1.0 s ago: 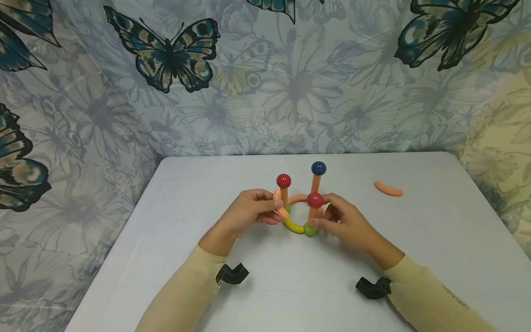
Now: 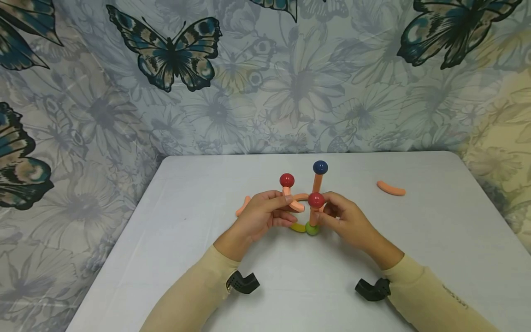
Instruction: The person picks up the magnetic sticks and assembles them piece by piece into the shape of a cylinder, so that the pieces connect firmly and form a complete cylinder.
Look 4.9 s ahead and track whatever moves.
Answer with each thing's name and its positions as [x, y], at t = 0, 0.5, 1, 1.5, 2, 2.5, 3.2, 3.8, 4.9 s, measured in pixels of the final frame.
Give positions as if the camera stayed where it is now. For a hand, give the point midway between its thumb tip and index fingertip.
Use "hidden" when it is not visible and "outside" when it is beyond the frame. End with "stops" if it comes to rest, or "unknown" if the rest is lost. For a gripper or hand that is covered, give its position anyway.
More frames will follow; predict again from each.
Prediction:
left hand: [302, 202] [301, 199] [301, 197] [301, 196] [301, 196] [302, 196] [283, 187] [250, 172] [260, 208]
right hand: [322, 210] [321, 212] [319, 212] [318, 212] [319, 213] [320, 212] [318, 219] [319, 230] [322, 228]

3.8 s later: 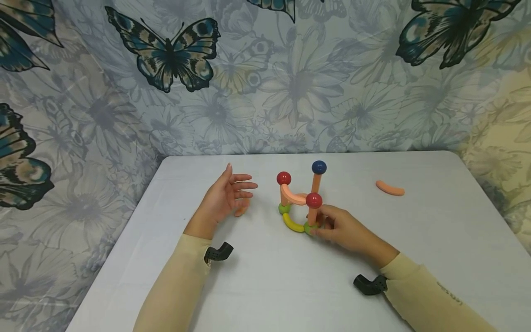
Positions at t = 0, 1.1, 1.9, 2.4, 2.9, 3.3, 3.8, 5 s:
curved peach magnetic stick: [243, 208] [248, 210] [246, 187] [254, 173] [283, 155] [295, 159] [298, 165] [296, 165]
left hand: [249, 172] [259, 208] [255, 185] [264, 170] [291, 154] [304, 157] [305, 162] [287, 174]
right hand: [318, 230] [320, 229] [332, 212] [339, 189] [330, 170] [327, 168] stops

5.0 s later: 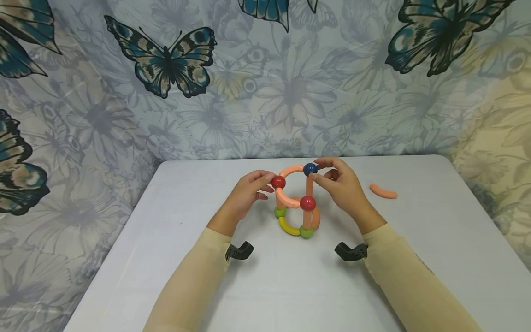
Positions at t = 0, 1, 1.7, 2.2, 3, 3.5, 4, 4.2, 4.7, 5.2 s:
curved peach magnetic stick: [382, 193] [382, 193] [377, 188] [365, 186] [335, 190] [325, 191] [325, 191] [326, 191] [326, 190] [320, 190]
left hand: [282, 178] [299, 221] [311, 216] [314, 209] [313, 208] [310, 210] [264, 188] [269, 163] [303, 154] [304, 158]
right hand: [322, 169] [392, 180] [384, 183] [373, 181] [341, 186] [331, 186] [331, 187] [331, 187] [330, 186] [326, 185]

